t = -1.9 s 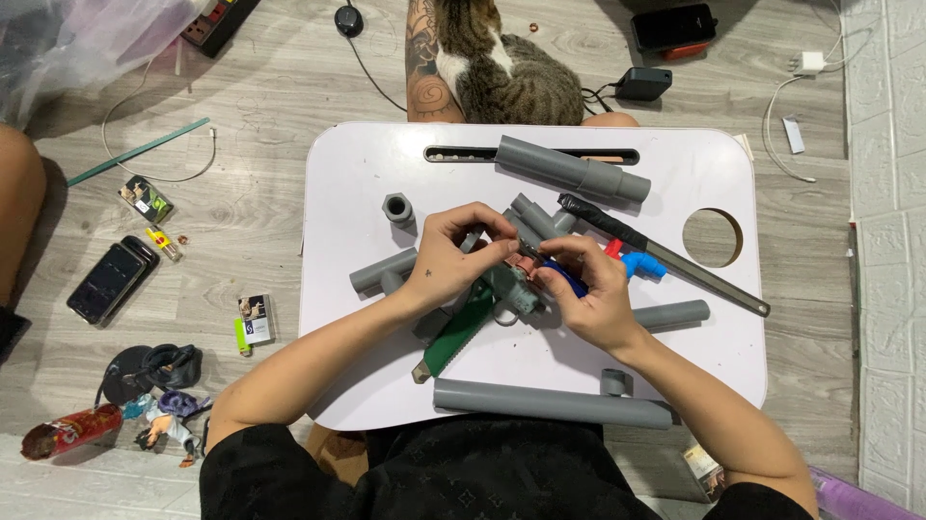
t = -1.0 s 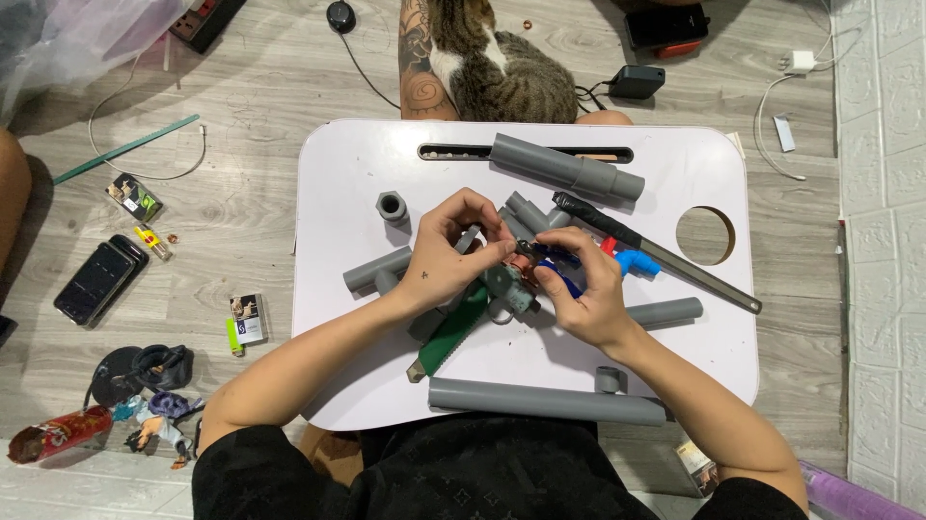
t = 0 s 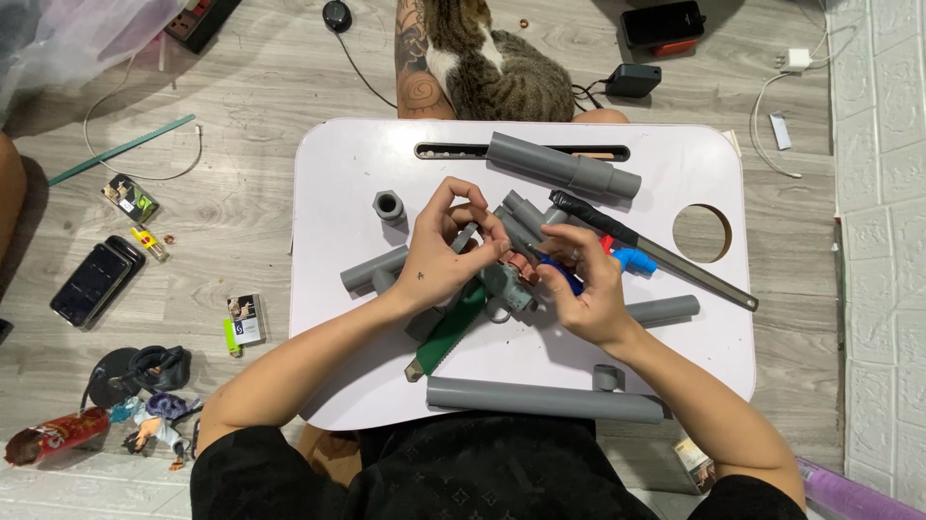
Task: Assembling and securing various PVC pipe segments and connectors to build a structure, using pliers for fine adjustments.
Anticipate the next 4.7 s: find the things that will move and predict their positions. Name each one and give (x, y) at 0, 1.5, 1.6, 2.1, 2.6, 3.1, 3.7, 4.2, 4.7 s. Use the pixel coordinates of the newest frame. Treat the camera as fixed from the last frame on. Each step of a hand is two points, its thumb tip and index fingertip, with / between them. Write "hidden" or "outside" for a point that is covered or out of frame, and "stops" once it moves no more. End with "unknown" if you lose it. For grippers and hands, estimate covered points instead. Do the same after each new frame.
blue-handled pliers: (558, 267) (550, 265) (551, 265) (551, 266) (546, 276) (539, 272) (550, 242) stops
left hand: (502, 242)/(482, 208) (511, 232)/(496, 207) (513, 235)/(500, 208) (518, 241)/(523, 193) (513, 239)/(522, 217) (510, 232)/(521, 228) (483, 207)/(480, 196) (504, 221)/(502, 212) (514, 239)/(508, 225)
right hand: (539, 264)/(542, 229) (531, 260)/(534, 232) (533, 259)/(536, 229) (533, 268)/(537, 223) (548, 263)/(527, 233) (547, 256)/(523, 234) (551, 246)/(538, 223) stops

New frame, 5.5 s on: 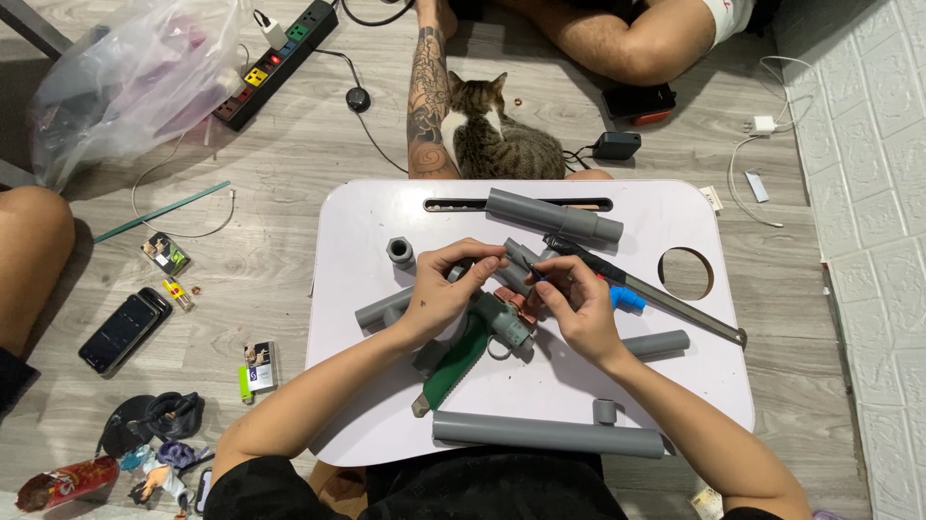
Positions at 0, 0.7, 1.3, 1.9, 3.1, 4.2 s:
left hand: (498, 257)/(506, 247) (504, 266)/(506, 255) (511, 273)/(506, 255) (511, 276)/(506, 260) (500, 264)/(503, 255) (488, 276)/(490, 262)

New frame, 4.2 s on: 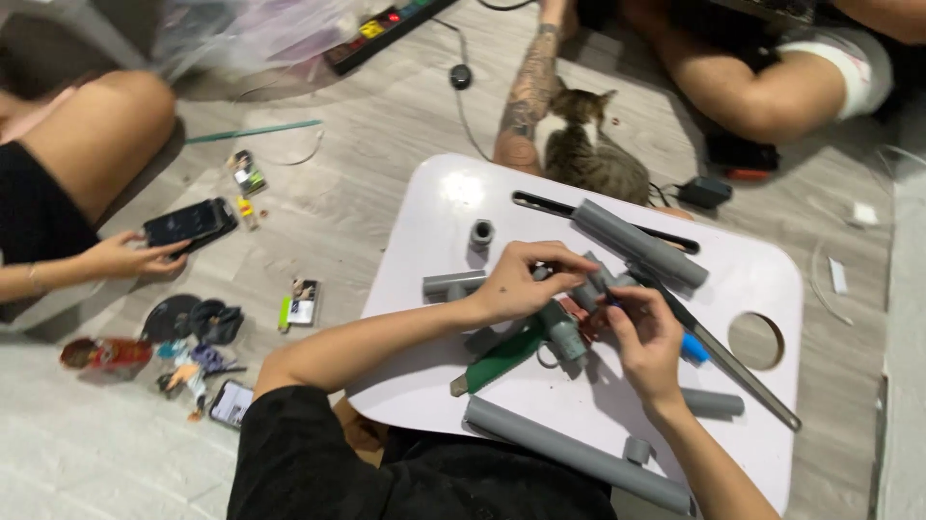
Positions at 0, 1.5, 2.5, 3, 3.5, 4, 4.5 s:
blue-handled pliers: (613, 300) (606, 301) (618, 304) (623, 306) (635, 311) (658, 315) (651, 307)
small gray PVC connector piece: (540, 272) (437, 167) (460, 185) (462, 177) (575, 262) (606, 272) (608, 270)
left hand: (586, 283)/(594, 270) (490, 145)/(449, 103) (507, 169)/(485, 144) (506, 153)/(480, 122) (557, 286)/(611, 243) (603, 292)/(596, 244) (606, 283)/(607, 240)
right hand: (609, 309)/(608, 290) (605, 305)/(606, 289) (608, 305)/(611, 287) (607, 306)/(611, 290) (617, 309)/(618, 288) (636, 305)/(647, 280) (633, 304)/(638, 286)

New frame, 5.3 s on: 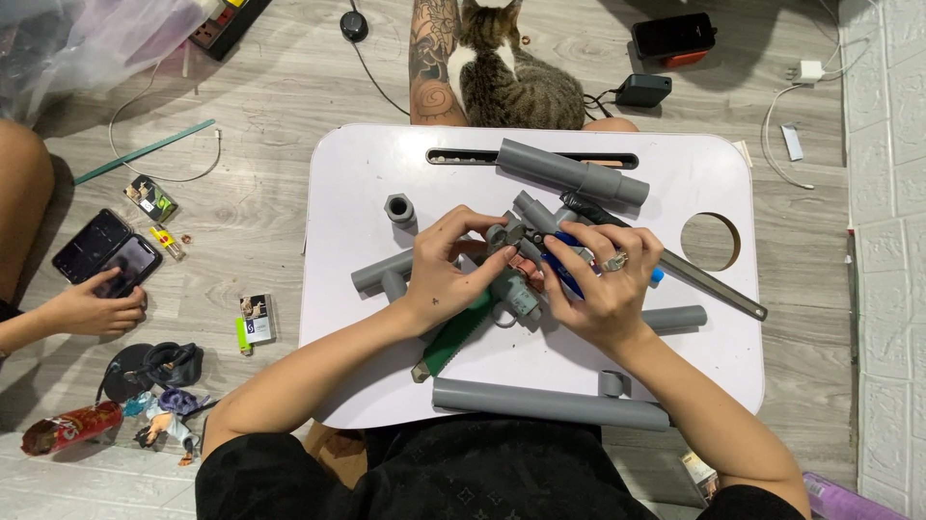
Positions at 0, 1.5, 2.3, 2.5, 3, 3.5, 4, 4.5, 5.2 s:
blue-handled pliers: (558, 254) (562, 259) (566, 254) (568, 254) (574, 259) (586, 249) (570, 254) (569, 259) (581, 258)
small gray PVC connector piece: (508, 238) (514, 240) (521, 241) (520, 240) (525, 236) (523, 245) (520, 237) stops
left hand: (513, 244)/(507, 216) (522, 249)/(515, 234) (530, 246)/(521, 233) (529, 247)/(522, 240) (529, 245)/(527, 234) (533, 255)/(526, 235) (528, 250)/(513, 234) (530, 252)/(520, 242) (529, 247)/(518, 231)
right hand: (543, 255)/(542, 237) (543, 251)/(545, 235) (549, 247)/(549, 235) (552, 248)/(552, 236) (553, 247)/(557, 234) (564, 238)/(568, 228) (547, 251)/(555, 237) (551, 249)/(554, 236) (559, 247)/(564, 234)

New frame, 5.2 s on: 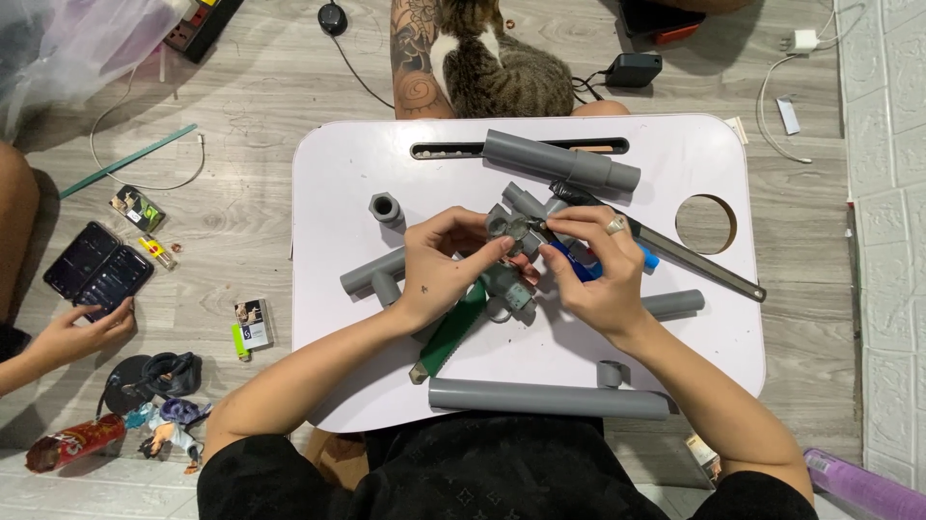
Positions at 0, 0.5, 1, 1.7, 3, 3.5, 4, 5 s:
small gray PVC connector piece: (511, 230) (508, 232) (507, 231) (511, 234) (508, 230) (491, 220) (508, 230) (508, 228)
left hand: (513, 242)/(502, 225) (510, 240)/(499, 223) (512, 240)/(501, 223) (511, 243)/(506, 230) (499, 234)/(497, 218) (488, 225)/(483, 208) (511, 242)/(500, 224) (499, 236)/(498, 220)

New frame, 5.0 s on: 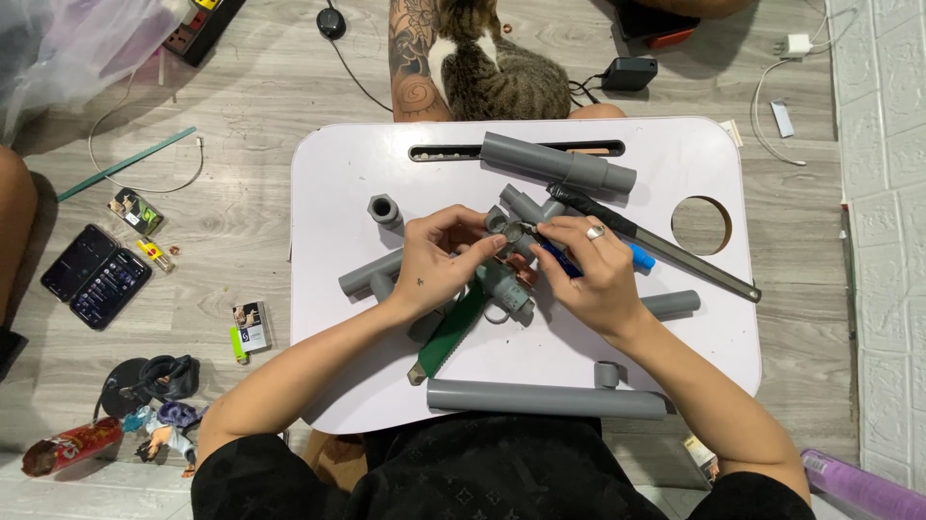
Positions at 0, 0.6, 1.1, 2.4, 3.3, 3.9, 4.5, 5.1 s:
right hand: (534, 238)/(539, 227) (534, 244)/(541, 231) (538, 237)/(541, 225) (574, 230)/(563, 222) (525, 254)/(520, 240) (530, 249)/(529, 234) (548, 250)/(555, 227) (535, 246)/(541, 226)

